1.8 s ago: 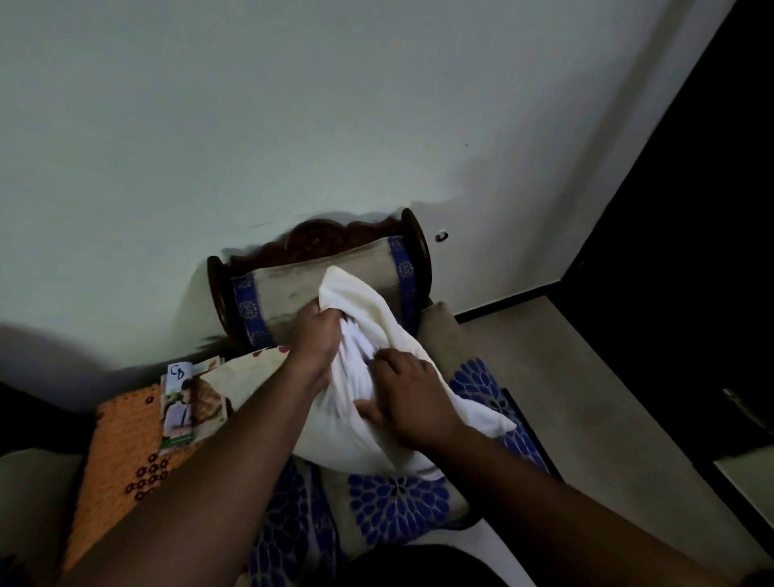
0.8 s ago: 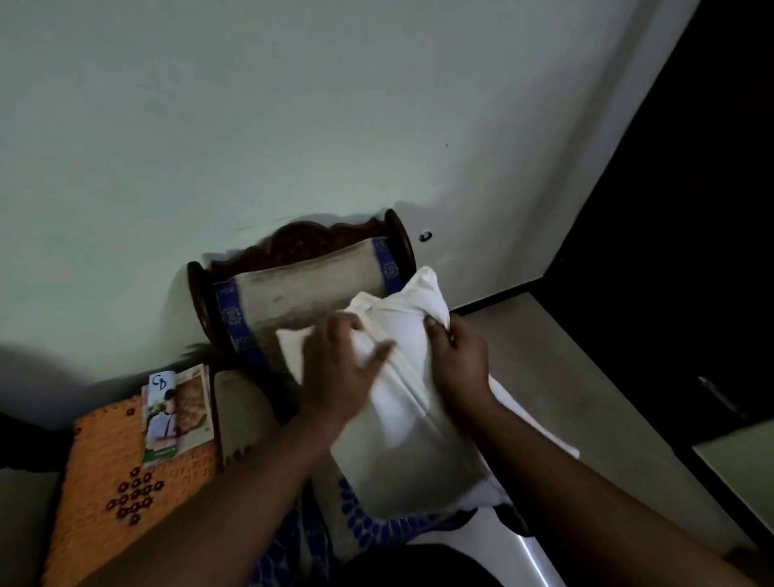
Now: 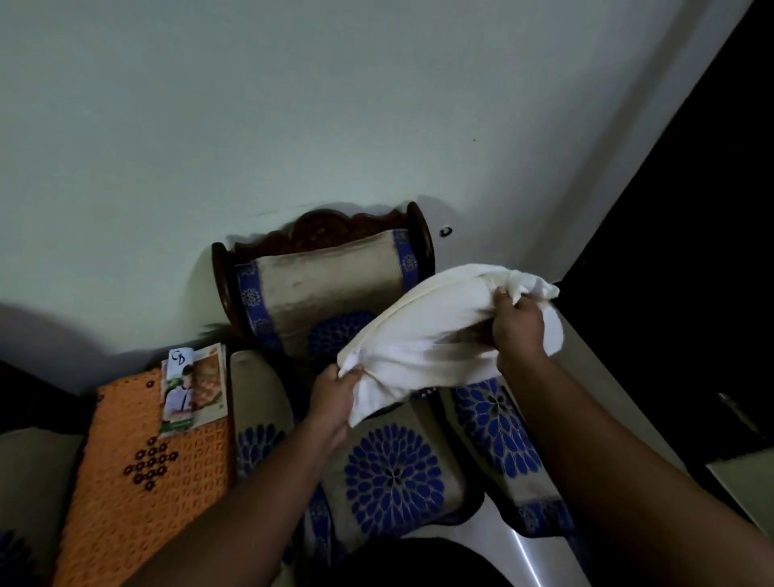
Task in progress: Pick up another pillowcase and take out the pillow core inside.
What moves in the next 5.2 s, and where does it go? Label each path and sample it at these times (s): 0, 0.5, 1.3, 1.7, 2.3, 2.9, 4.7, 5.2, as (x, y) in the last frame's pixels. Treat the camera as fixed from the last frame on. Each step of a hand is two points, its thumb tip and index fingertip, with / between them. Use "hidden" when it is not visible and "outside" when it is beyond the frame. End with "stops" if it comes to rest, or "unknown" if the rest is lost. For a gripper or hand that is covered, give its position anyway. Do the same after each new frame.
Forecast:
cream pillowcase with elephant and bee print: (423, 333) (353, 391) (355, 383) (367, 405) (352, 373) (345, 368) (395, 370) (363, 367)
white pillow core: (530, 290) (510, 325) (475, 386) (406, 396) (436, 352) (455, 369) hidden (462, 355)
left hand: (361, 366)/(360, 368) (339, 329)/(341, 328) (320, 311)/(327, 313) (304, 310)/(304, 319) (287, 350)/(316, 356) (251, 318)/(269, 339) (335, 344)/(339, 358) (295, 348)/(281, 375)
right hand: (499, 284)/(493, 295) (388, 380)/(400, 330) (395, 358)/(391, 339) (403, 366)/(407, 359) (451, 312)/(451, 312) (459, 290)/(458, 297) unknown

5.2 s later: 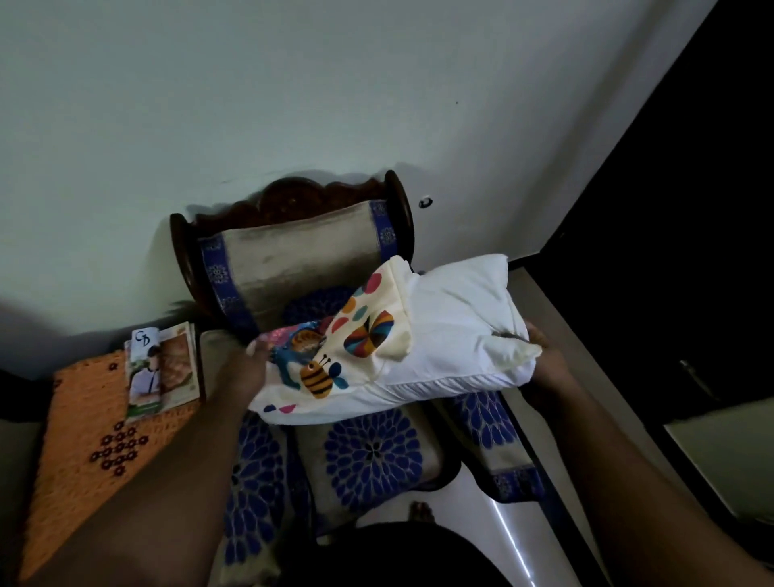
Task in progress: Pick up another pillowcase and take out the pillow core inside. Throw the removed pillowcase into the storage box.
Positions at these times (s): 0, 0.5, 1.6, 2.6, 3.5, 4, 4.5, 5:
cream pillowcase with elephant and bee print: (339, 349) (344, 314) (345, 431) (346, 423) (232, 492) outside hidden hidden
white pillow core: (441, 339) (412, 347) (419, 311) (350, 344) (327, 375) hidden hidden hidden
left hand: (265, 331)/(251, 358) (348, 330)/(351, 334) (282, 356)/(286, 367) (323, 399)/(324, 401) (103, 586)/(106, 568) outside unknown
right hand: (498, 352)/(499, 330) (456, 396)/(460, 329) (477, 288)/(484, 276) (344, 339)/(333, 321) (274, 526)/(277, 509) unknown

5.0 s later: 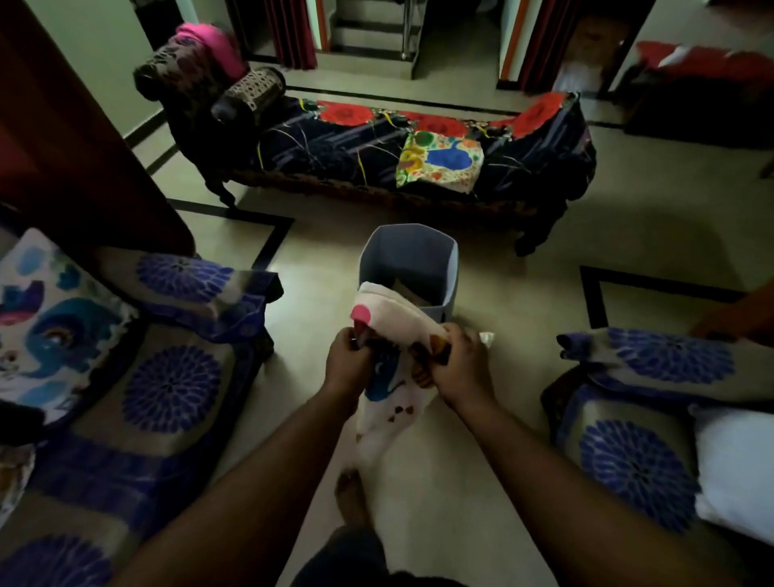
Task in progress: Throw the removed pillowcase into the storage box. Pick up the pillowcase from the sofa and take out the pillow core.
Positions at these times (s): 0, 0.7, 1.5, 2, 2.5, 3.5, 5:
cream pillowcase with elephant and bee print: (393, 363) (407, 224) (380, 243) hidden hidden hidden hidden
white pillowcase with blue elephant and bird print: (51, 327) (51, 327) (51, 327) (51, 327) (51, 327) (97, 316) outside
left hand: (375, 340)/(372, 333) (390, 212)/(388, 216) (350, 219)/(344, 227) (9, 297)/(21, 315) outside outside outside
right hand: (419, 351)/(436, 333) (432, 220)/(434, 218) (366, 219)/(369, 219) (90, 246)/(101, 249) outside (50, 326)/(35, 323) outside

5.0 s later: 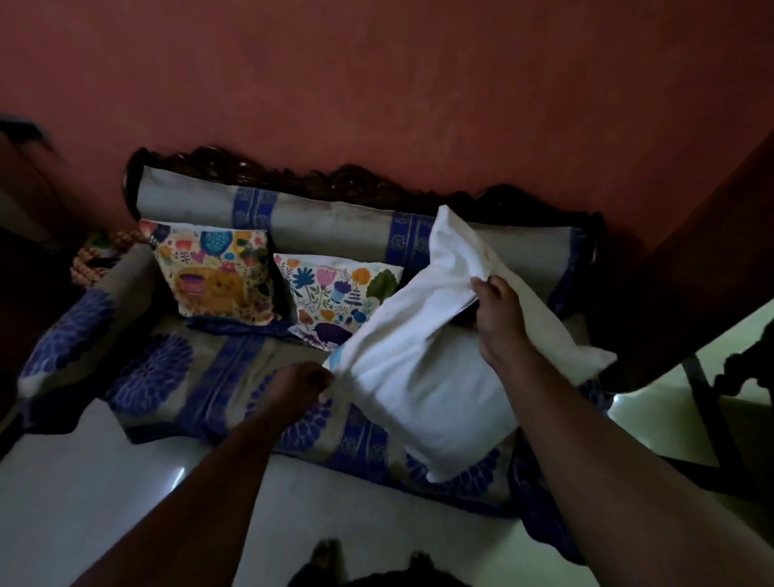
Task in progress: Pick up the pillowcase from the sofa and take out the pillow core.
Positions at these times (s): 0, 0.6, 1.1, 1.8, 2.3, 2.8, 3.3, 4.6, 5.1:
white pillowcase with blue elephant and bird print: (447, 363) (428, 378) (303, 464) (340, 444) (332, 459) (376, 406) (346, 350) (377, 453) (362, 432)
left hand: (328, 381)/(331, 375) (348, 357)/(350, 356) (348, 357)/(335, 371) (322, 353)/(323, 348) (338, 367)/(348, 385) (356, 352)/(363, 369) (283, 269)/(294, 257) (402, 360)/(415, 361) (392, 350)/(385, 358)
right hand: (469, 278)/(468, 290) (516, 319)/(516, 330) (337, 402)/(351, 395) (312, 396)/(329, 392) (339, 379)/(343, 385) (386, 394)/(398, 399) (446, 359)/(466, 360) (412, 381)/(421, 371) (404, 363)/(411, 353)

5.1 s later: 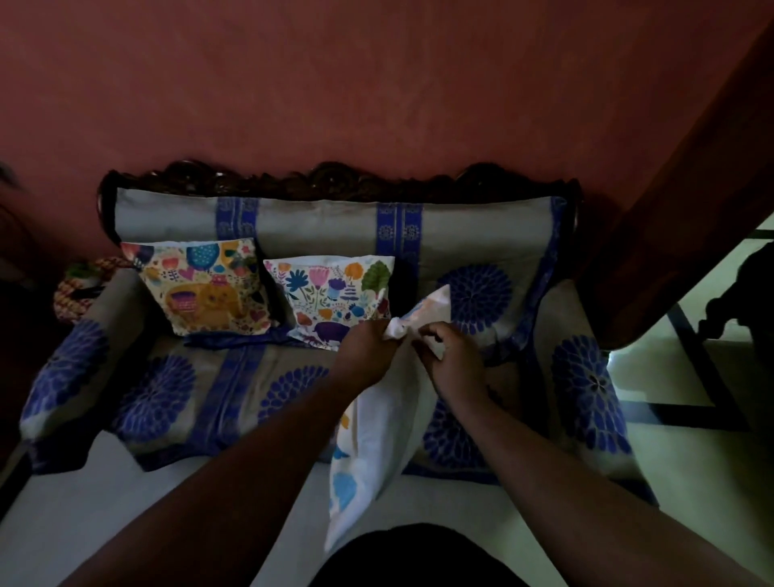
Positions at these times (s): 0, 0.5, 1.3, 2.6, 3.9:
white pillowcase with blue elephant and bird print: (381, 418) (387, 421) (377, 419) (376, 327) (356, 409)
left hand: (403, 332)/(397, 340) (417, 323)/(410, 333) (384, 295)/(368, 302) (372, 231)/(365, 246) (368, 299)/(380, 291)
right hand: (415, 343)/(421, 333) (419, 329)/(422, 336) (398, 319)/(400, 318) (391, 343)/(407, 332) (402, 357)/(433, 334)

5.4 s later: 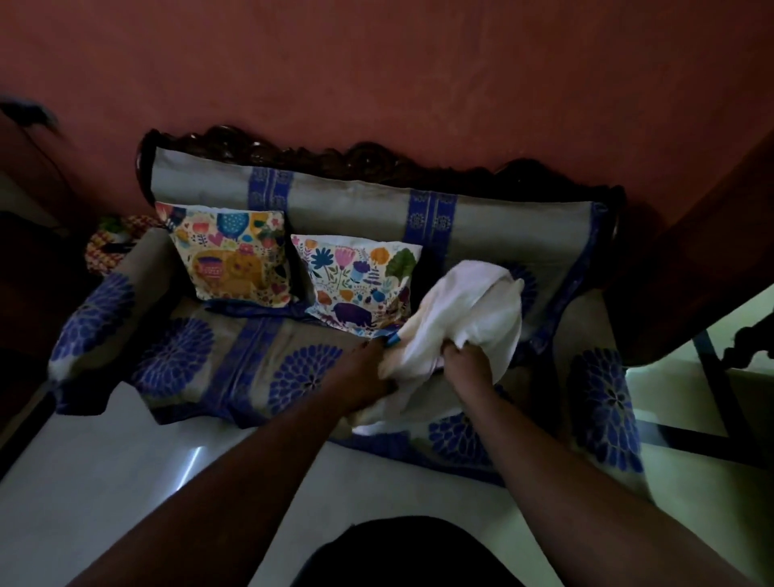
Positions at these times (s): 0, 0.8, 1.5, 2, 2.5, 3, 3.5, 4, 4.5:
white pillowcase with blue elephant and bird print: (435, 345) (453, 338) (407, 399) (426, 417) (432, 424) (438, 427) (447, 316) (411, 402) (416, 350)
white pillow core: (490, 315) (533, 317) (464, 356) (460, 365) (474, 377) (483, 369) (502, 300) (432, 351) (473, 311)
left hand: (397, 388)/(387, 335) (410, 324)/(437, 278) (428, 302)/(411, 295) (417, 289)/(388, 275) (422, 289)/(428, 281) (434, 306)/(407, 283) (436, 379)/(416, 342) (403, 321)/(422, 319) (385, 315)/(376, 302)
right hand: (445, 339)/(444, 356) (485, 344)/(484, 357) (465, 369)/(473, 366) (454, 336)/(463, 315) (465, 334)/(473, 317) (486, 320)/(498, 313) (515, 289)/(548, 288) (425, 373)/(440, 320) (472, 300)/(478, 317)

